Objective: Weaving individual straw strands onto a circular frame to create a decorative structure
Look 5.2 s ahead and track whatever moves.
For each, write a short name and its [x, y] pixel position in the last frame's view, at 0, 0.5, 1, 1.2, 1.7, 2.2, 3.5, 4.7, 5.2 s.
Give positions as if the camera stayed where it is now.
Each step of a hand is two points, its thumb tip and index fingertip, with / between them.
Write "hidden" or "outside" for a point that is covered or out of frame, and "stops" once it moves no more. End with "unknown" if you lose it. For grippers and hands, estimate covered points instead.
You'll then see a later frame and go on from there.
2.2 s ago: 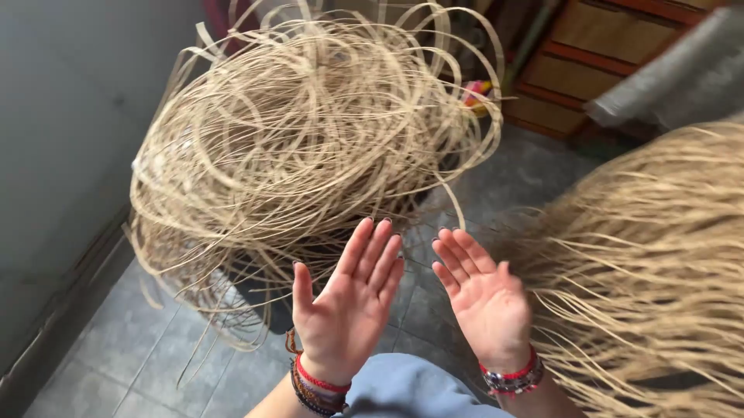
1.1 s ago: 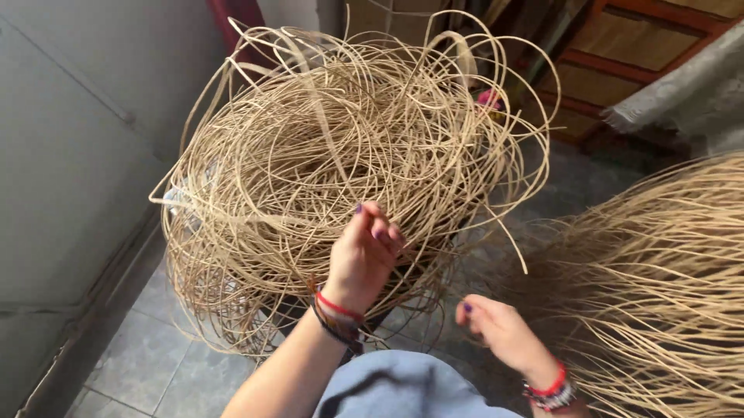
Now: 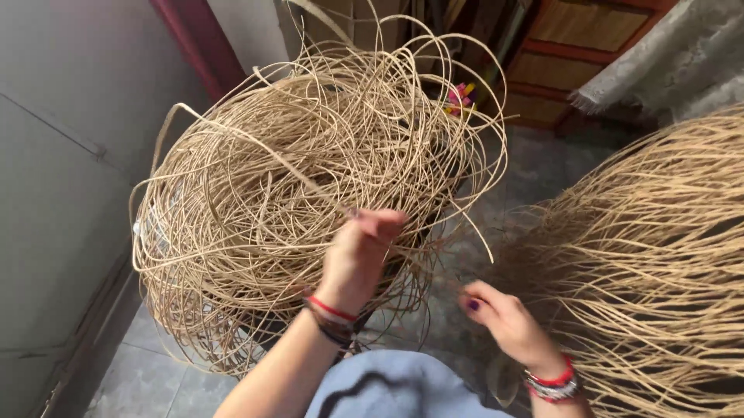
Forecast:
thin straw strand: [331, 200] [364, 227] [386, 229] [390, 234] [453, 261] [515, 317] outside outside outside
left hand: [376, 225]/[381, 240] [410, 248]/[424, 257] [409, 237]/[428, 259] [359, 213]/[386, 211] [421, 227]/[443, 234] [524, 324]/[547, 318] outside [674, 407]/[692, 394] [695, 407]/[708, 412]
right hand: [469, 303]/[462, 308] [442, 301]/[431, 297] [431, 291]/[417, 286] [454, 296]/[443, 308] [458, 297]/[450, 308] [508, 356]/[485, 355] outside outside outside

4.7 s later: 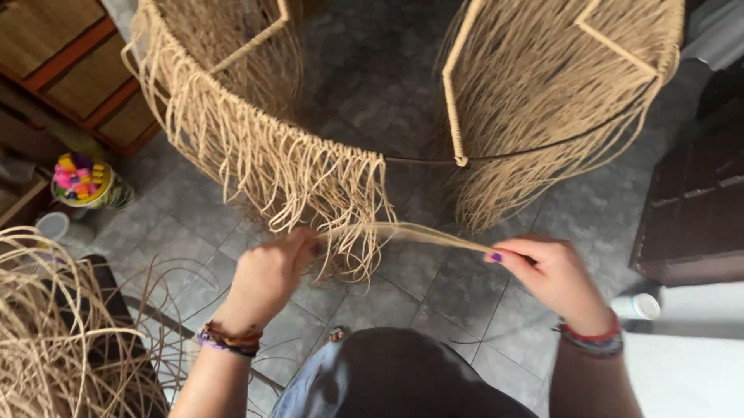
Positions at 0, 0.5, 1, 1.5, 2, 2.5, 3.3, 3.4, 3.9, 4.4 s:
thin straw strand: [413, 232] [417, 227] [407, 244] [399, 247] [394, 250] [412, 223] [418, 161] [421, 166] [440, 182] [413, 166]
left hand: [321, 255]/[318, 234] [323, 242]/[334, 231] [333, 265]/[351, 254] [344, 266]/[356, 258] [363, 258]/[368, 258] [386, 234]/[382, 225] [409, 190]/[412, 195] [421, 207]/[424, 226] [431, 166]/[423, 166] [377, 169]/[386, 174]
right hand: [492, 258]/[485, 253] [499, 244]/[492, 247] [461, 252]/[458, 258] [436, 252]/[431, 260] [413, 251]/[416, 258] [448, 218]/[444, 220] [428, 187]/[429, 147] [434, 200]/[430, 176] [435, 198]/[433, 193] [439, 190]/[429, 184]

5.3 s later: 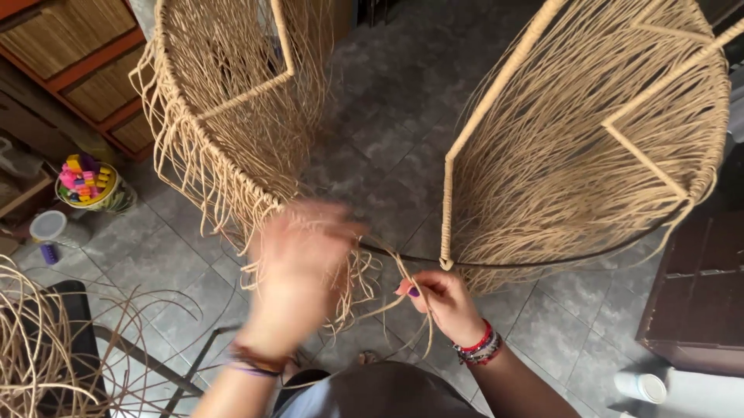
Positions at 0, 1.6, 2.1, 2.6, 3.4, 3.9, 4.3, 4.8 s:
thin straw strand: [402, 265] [369, 262] [353, 262] [337, 249] [317, 259] [314, 262] hidden hidden
left hand: [338, 260]/[334, 251] [279, 261]/[299, 225] [333, 231]/[351, 247] [317, 190]/[329, 221] [290, 295]/[299, 325] [290, 270]/[307, 280] [279, 324]/[303, 299] outside
right hand: [408, 286]/[400, 288] [374, 286]/[357, 286] [367, 287]/[365, 283] [352, 296]/[338, 287] [339, 279]/[339, 255] [370, 247]/[373, 247] [306, 303]/[297, 275] outside

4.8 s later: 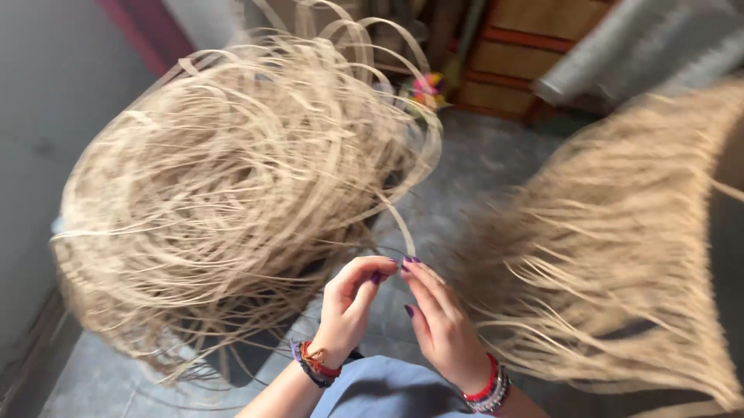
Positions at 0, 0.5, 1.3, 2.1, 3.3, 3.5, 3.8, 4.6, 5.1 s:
thin straw strand: hidden hidden [306, 247] [298, 203] [264, 182] [269, 189] [341, 175] [334, 220] [372, 211]
left hand: [378, 276]/[393, 267] [241, 216]/[241, 195] [278, 257]/[306, 249] [319, 179]/[359, 171] [184, 129]/[204, 116] [289, 156]/[324, 159] [245, 136]/[273, 133] [293, 163]/[330, 168] [373, 212]/[420, 229]
right hand: [413, 305]/[403, 272] [284, 233]/[270, 205] [346, 193]/[342, 218] [340, 231]/[343, 199] [393, 231]/[381, 226] [349, 230]/[346, 216] [377, 242]/[376, 244] [367, 245]/[364, 259] [391, 256]/[376, 265]

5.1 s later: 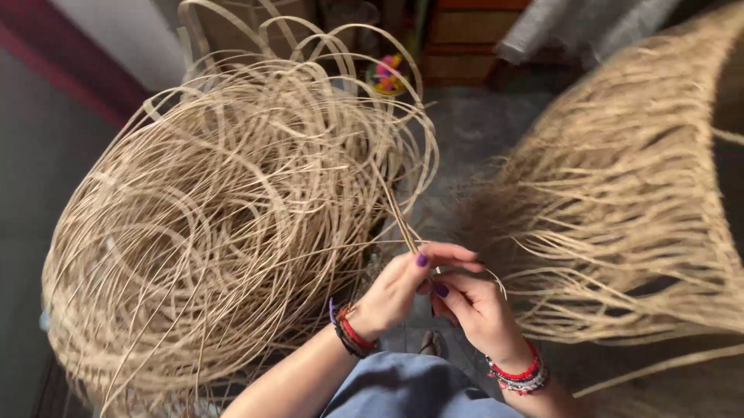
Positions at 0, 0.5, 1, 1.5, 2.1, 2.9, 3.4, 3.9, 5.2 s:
thin straw strand: [413, 246] [508, 290] [648, 415] outside outside outside outside [708, 401] [735, 361]
left hand: [427, 258]/[471, 257] [541, 304]/[566, 323] [625, 372]/[579, 393] [600, 367]/[605, 366] [594, 373]/[598, 356] outside outside [690, 367]/[681, 365] outside
right hand: [441, 286]/[426, 297] [519, 340]/[495, 339] outside outside outside outside outside outside [723, 410]/[711, 379]

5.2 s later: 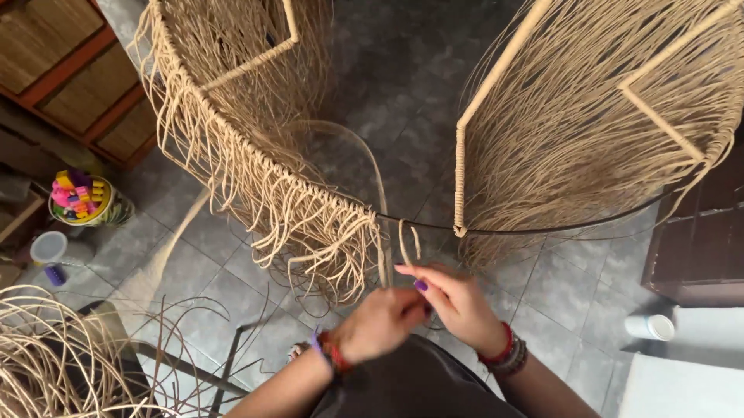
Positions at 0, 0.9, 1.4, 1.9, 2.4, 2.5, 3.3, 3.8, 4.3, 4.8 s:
thin straw strand: [403, 238] [407, 240] [396, 246] [393, 246] [372, 272] [375, 251] [361, 236] [373, 248] [363, 248] [345, 240]
left hand: [424, 307]/[421, 315] [352, 255]/[379, 264] [360, 237]/[373, 231] [363, 247]/[370, 244] [378, 272]/[396, 253] [354, 235]/[377, 250] [310, 134]/[308, 171] [336, 254]/[357, 276] [323, 255]/[335, 291] [345, 286]/[351, 287]
right hand: [424, 286]/[403, 269] [407, 275]/[399, 278] [399, 267]/[392, 273] [392, 268]/[383, 265] [389, 274]/[392, 289] [390, 273]/[379, 264] [376, 287]/[365, 292] [382, 309]/[370, 304] [383, 245]/[382, 243] [377, 244]/[339, 210]

